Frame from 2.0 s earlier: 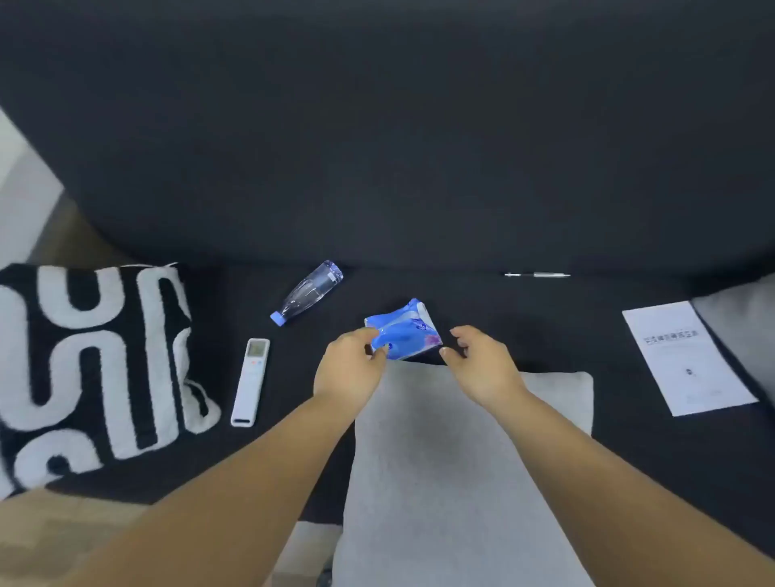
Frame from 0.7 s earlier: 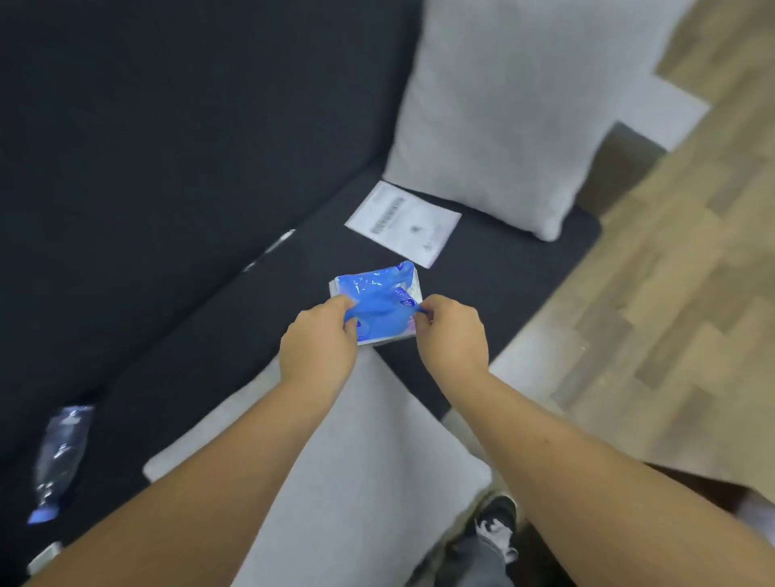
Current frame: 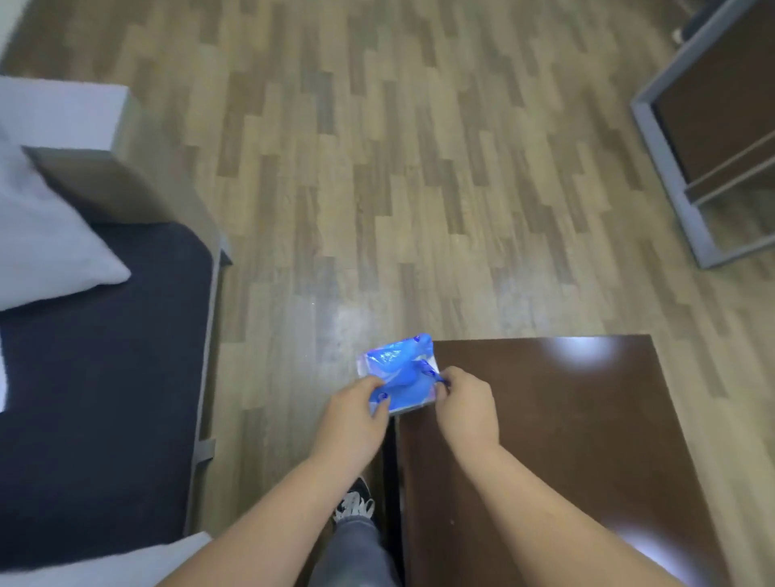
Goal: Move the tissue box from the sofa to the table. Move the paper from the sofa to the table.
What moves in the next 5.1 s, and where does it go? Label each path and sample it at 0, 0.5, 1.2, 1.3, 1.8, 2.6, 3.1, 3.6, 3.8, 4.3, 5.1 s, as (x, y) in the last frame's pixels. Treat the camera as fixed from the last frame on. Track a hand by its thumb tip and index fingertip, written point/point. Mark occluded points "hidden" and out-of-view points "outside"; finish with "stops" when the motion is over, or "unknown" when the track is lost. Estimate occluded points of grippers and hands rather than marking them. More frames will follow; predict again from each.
blue tissue pack: (401, 374) (443, 393) (445, 380) stops
white printed paper booklet: (2, 381) (2, 381) (2, 381) (2, 381) (2, 381) outside outside (121, 437) (241, 421) (432, 483) (455, 460)
left hand: (384, 397)/(384, 382) (434, 416)/(426, 381) (165, 360)/(156, 333) (81, 377)/(71, 350) outside outside outside (16, 485)/(14, 467) (157, 447)/(159, 436) (370, 473)/(387, 466) (381, 439)/(378, 420)
right hand: (444, 390)/(439, 394) (489, 411)/(479, 406) (251, 324)/(247, 303) (176, 326)/(174, 305) outside outside outside (166, 358)/(161, 375) (288, 364)/(290, 376) (499, 470)/(489, 480) (487, 437)/(489, 426)

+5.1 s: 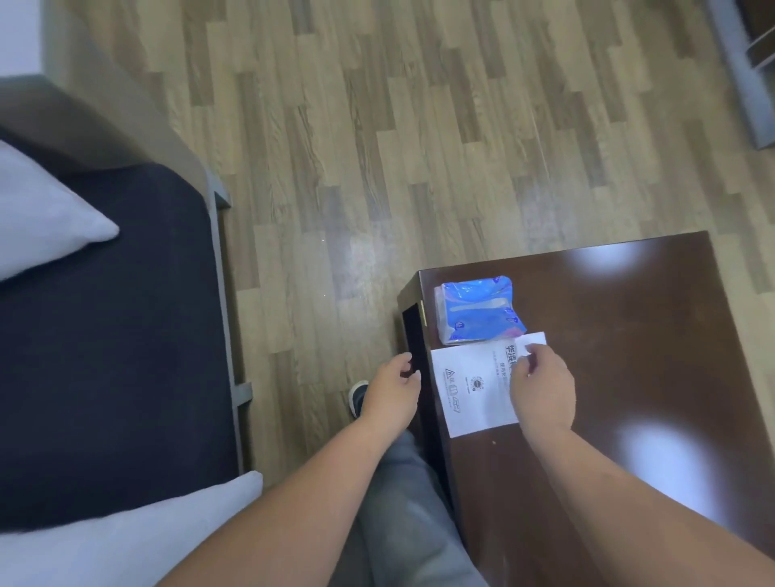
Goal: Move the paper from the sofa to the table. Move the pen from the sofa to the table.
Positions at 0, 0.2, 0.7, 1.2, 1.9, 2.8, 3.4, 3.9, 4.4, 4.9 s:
black and clear pen: outside outside outside outside outside outside (315, 379) (484, 387) (487, 374) (499, 383)
left hand: (416, 372)/(410, 354) (370, 357)/(374, 338) outside/(9, 409) outside outside outside (264, 444)/(252, 399) (449, 433)/(441, 389) (464, 421)/(447, 370) (379, 394)/(368, 360)
right hand: (529, 361)/(530, 349) (442, 343)/(439, 335) (72, 391)/(70, 375) outside outside outside (350, 398)/(353, 363) (525, 404)/(526, 376) (521, 384)/(532, 358) (414, 375)/(407, 344)

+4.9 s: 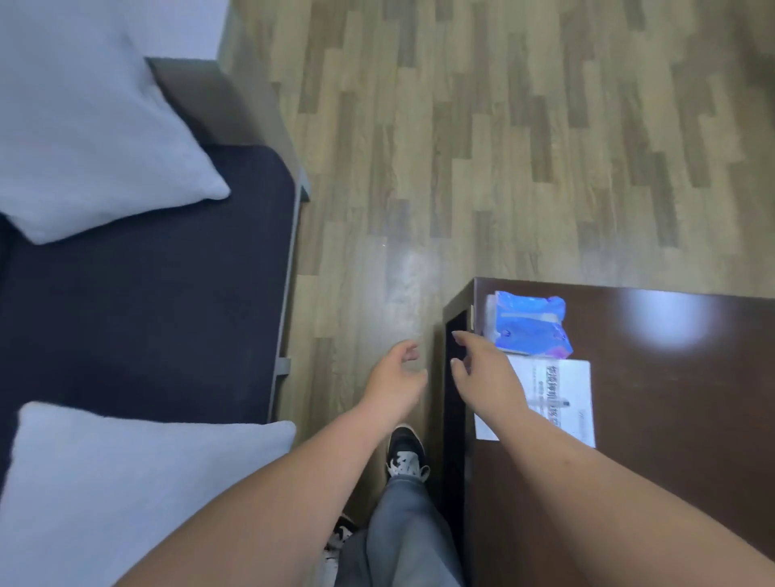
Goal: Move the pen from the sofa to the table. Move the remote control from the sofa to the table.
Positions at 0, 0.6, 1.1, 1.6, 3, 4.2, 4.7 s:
white remote control: outside outside outside outside (243, 486) (534, 435) (527, 432)
left hand: (420, 373)/(415, 342) (64, 462)/(49, 433) outside outside (170, 530)/(179, 522) (521, 451)/(492, 428) (461, 435)/(455, 410)
right hand: (457, 362)/(455, 335) (102, 410)/(104, 381) outside outside (276, 455)/(283, 456) (571, 448)/(567, 449) (515, 415)/(514, 393)

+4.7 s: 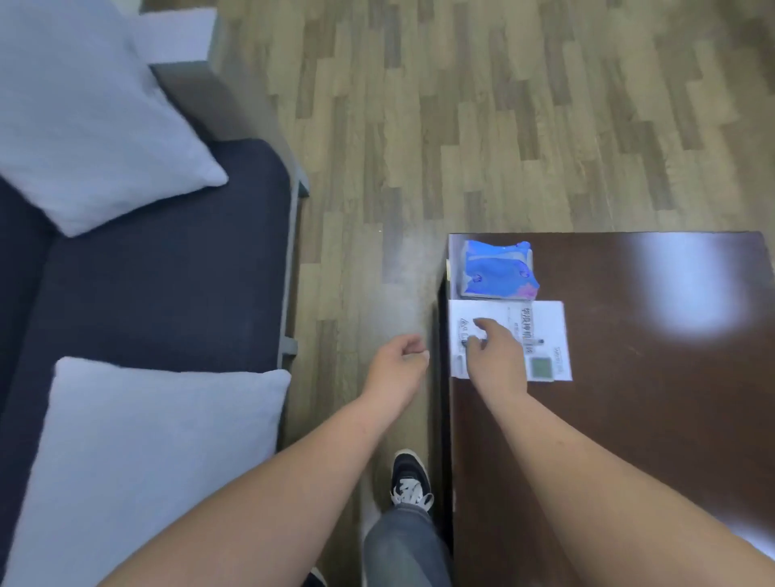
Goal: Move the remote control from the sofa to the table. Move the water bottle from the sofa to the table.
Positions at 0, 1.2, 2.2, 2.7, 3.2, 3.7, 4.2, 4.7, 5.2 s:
clear water bottle with blue cap: outside outside outside outside (129, 418) (524, 354) (604, 266) (581, 258) (567, 249)
left hand: (424, 357)/(421, 340) outside outside outside (146, 433)/(144, 395) (504, 388)/(516, 353) (543, 308)/(551, 272) (532, 279)/(535, 246) (407, 254)/(405, 225)
right hand: (476, 339)/(477, 323) outside outside outside (116, 413)/(136, 413) (517, 342)/(525, 349) (600, 261)/(607, 258) (579, 244)/(599, 245) (413, 241)/(427, 233)

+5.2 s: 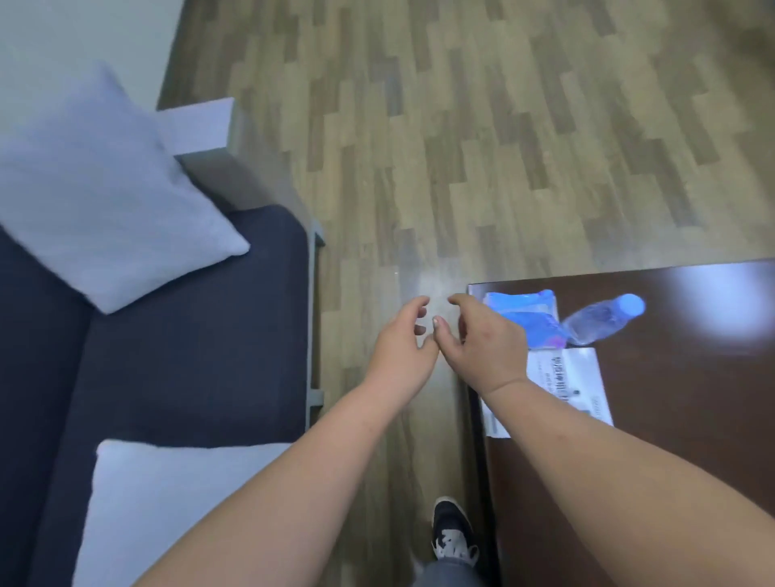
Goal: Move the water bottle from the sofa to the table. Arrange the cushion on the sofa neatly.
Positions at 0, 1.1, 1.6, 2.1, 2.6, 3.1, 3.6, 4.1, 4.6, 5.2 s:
light grey cushion: (170, 514) (170, 514) (170, 514) (170, 514) (170, 514) (170, 514) (170, 514) (170, 514) (170, 514) (177, 582)
left hand: (436, 328)/(430, 297) outside outside outside outside outside outside outside outside outside
right hand: (440, 317)/(453, 304) outside outside outside outside outside outside outside (2, 531)/outside (96, 550)/(99, 467)

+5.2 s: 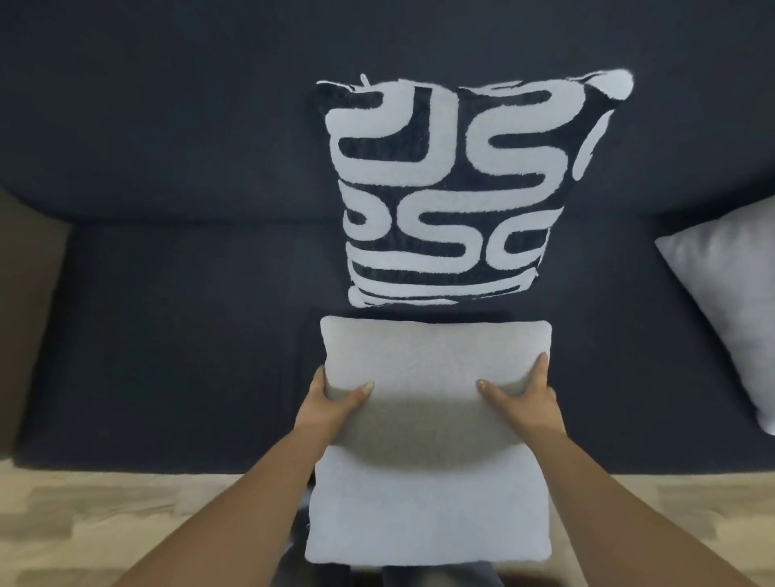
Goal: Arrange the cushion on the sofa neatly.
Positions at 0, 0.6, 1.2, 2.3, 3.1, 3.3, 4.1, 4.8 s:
light grey cushion: (432, 436) (308, 342) (166, 218) (187, 246) stops
light grey cushion: (733, 290) (733, 290) (733, 290) (733, 290) (733, 290) (733, 290) outside outside
left hand: (373, 383)/(329, 364) (172, 318)/(139, 296) outside (136, 257)/(132, 217) (665, 250)/(651, 198) (760, 252)/(748, 201) outside outside
right hand: (481, 383)/(544, 351) (283, 295)/(360, 235) (108, 207)/(157, 129) (215, 235)/(229, 198) (720, 256)/(764, 232) outside outside outside

